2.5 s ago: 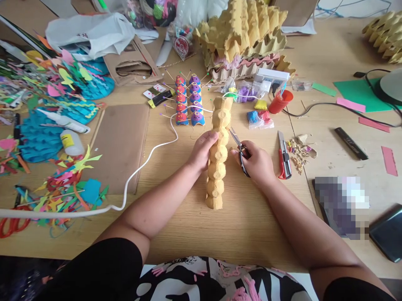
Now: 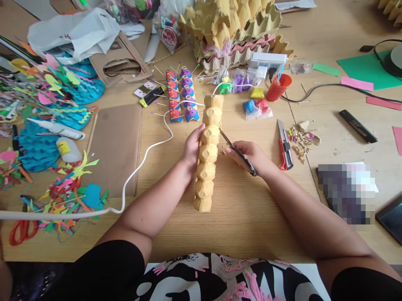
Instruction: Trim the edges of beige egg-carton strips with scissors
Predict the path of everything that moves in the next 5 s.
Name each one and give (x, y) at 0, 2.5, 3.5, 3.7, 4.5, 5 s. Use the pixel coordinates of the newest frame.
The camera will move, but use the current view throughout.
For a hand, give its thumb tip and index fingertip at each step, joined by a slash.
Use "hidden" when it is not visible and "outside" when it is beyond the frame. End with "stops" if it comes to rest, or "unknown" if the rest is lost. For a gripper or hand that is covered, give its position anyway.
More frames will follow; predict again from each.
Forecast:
yellow-beige egg-carton strip: (209, 153) (214, 155) (202, 157) (201, 153) (193, 126) (182, 124)
black-handled scissors: (236, 150) (254, 134) (260, 135) (262, 135) (246, 141) (234, 151)
left hand: (204, 118)/(211, 133) (212, 122)/(223, 133) unknown
right hand: (219, 151)/(236, 158) (237, 134)/(243, 132) (241, 134)/(250, 131) (243, 135)/(253, 131) (227, 143)/(236, 142) (217, 153)/(237, 160)

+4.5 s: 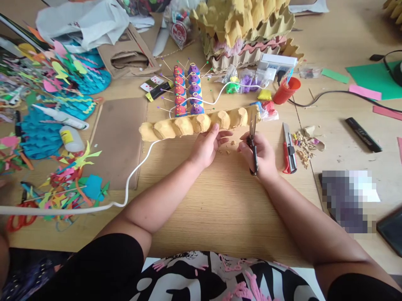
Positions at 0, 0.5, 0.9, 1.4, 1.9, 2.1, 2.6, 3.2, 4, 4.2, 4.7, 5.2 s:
yellow-beige egg-carton strip: (200, 124) (189, 121) (188, 120) (188, 120) (187, 120) (185, 120) (185, 123) (185, 124) (204, 147) (214, 152) (228, 160) (223, 162)
black-handled scissors: (252, 142) (239, 151) (239, 152) (237, 154) (236, 154) (234, 155) (234, 154) (247, 145) (267, 136) (271, 136) (272, 133) (262, 135)
left hand: (221, 117)/(222, 127) (208, 116)/(214, 133) (209, 118)/(212, 135) (206, 115)/(211, 125) (205, 114)/(208, 129) (206, 114)/(207, 131) (202, 115)/(205, 137) (204, 116)/(210, 137) (237, 144)/(237, 136) (242, 150)/(240, 138) (233, 136)/(234, 131) (234, 135)/(229, 121)
right hand: (233, 143)/(241, 142) (222, 152)/(241, 161) (222, 154)/(238, 161) (221, 159)/(234, 162) (219, 158)/(236, 162) (219, 157)/(235, 162) (221, 156)/(236, 161) (230, 146)/(236, 145) (247, 134)/(257, 132) (251, 132)/(263, 130) (255, 131)/(264, 128) (244, 136)/(252, 130)

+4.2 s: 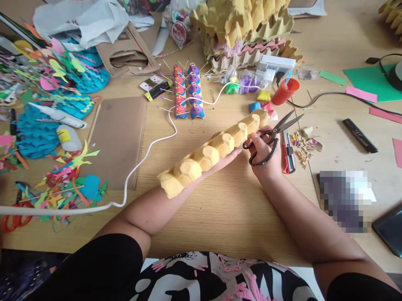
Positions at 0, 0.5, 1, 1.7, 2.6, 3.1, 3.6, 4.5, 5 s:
yellow-beige egg-carton strip: (214, 152) (228, 160) (222, 162) (219, 157) stops
black-handled scissors: (270, 136) (271, 134) (262, 135) (242, 141) stops
left hand: (242, 150)/(240, 138) (233, 136)/(234, 131) (234, 135)/(229, 121) (220, 127)/(223, 117) (218, 129)/(220, 130) (216, 128)/(220, 128) (213, 125)/(216, 124) (214, 125)/(212, 128) (213, 125)/(215, 125)
right hand: (251, 132)/(262, 130) (255, 131)/(263, 128) (243, 136)/(251, 131) (228, 147)/(238, 136) (234, 146)/(237, 137) (237, 143)/(238, 136) stops

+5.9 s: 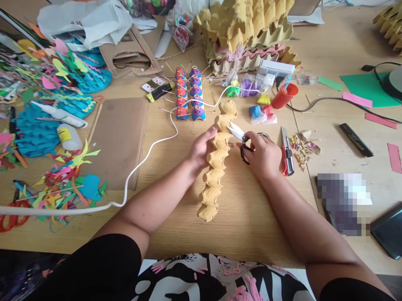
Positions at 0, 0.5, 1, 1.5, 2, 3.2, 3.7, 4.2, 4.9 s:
right hand: (240, 140)/(243, 138) (239, 140)/(244, 140) (241, 144)/(243, 137) (239, 146)/(239, 135) (242, 145)/(240, 132) (236, 147)/(238, 140) (238, 145)/(240, 136) (237, 143)/(240, 137) (231, 146)/(238, 143)

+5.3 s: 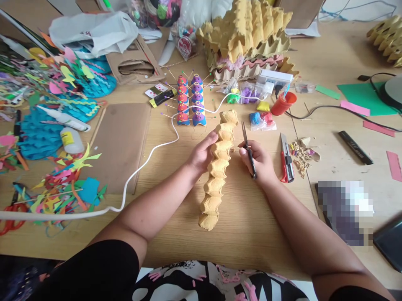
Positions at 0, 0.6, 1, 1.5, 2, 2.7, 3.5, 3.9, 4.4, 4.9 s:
yellow-beige egg-carton strip: (219, 167) (201, 168) (186, 166) (178, 141) (178, 131) (181, 129) (186, 126) stops
black-handled scissors: (248, 149) (243, 153) (244, 152) (241, 154) (237, 156) (238, 163) stops
left hand: (219, 134)/(225, 131) (214, 130)/(223, 120) (212, 137)/(219, 122) (215, 131)/(223, 121) (209, 130)/(218, 120) (204, 127)/(217, 119) (208, 128)/(222, 122) (211, 129)/(223, 123) (210, 126)/(223, 123) (209, 124)/(223, 125)
right hand: (235, 149)/(239, 149) (229, 156)/(237, 153) (230, 156)/(238, 153) (227, 157)/(234, 154) (225, 160)/(230, 156) (230, 165)/(237, 171) (231, 168)/(238, 171) (230, 169)/(238, 172) (229, 169)/(237, 172) (227, 172)/(235, 172)

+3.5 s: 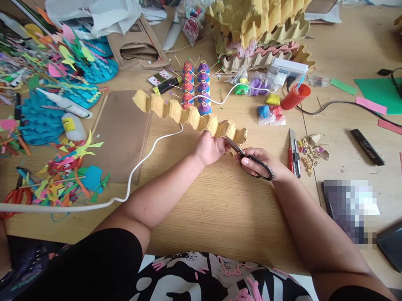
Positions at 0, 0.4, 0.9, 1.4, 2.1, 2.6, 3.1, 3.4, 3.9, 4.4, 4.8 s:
yellow-beige egg-carton strip: (192, 117) (194, 116) (194, 117) (194, 117) (187, 119) (179, 124) (185, 137) (187, 145) (219, 159) (222, 151) (226, 156)
black-handled scissors: (246, 157) (246, 158) (245, 158) (243, 158) (242, 157) (249, 151) (249, 151) (250, 150) (256, 147) (260, 142) (257, 143)
left hand: (215, 120)/(229, 115) (217, 121)/(231, 115) (217, 118)/(231, 115) (217, 116)/(231, 117) (211, 120)/(225, 111) (212, 120)/(220, 110) (216, 120)/(220, 106) (222, 121)/(222, 107) (231, 125)/(227, 109) (214, 115)/(220, 108) (226, 121)/(235, 124)
right hand: (238, 162)/(244, 166) (238, 164)/(244, 167) (236, 164)/(244, 167) (234, 166)/(241, 167) (234, 167)/(243, 167) (244, 152)/(241, 158) (240, 144)/(242, 157) (239, 144)/(241, 157) (243, 141)/(247, 152) (253, 140)/(250, 147) (246, 141)/(248, 148)

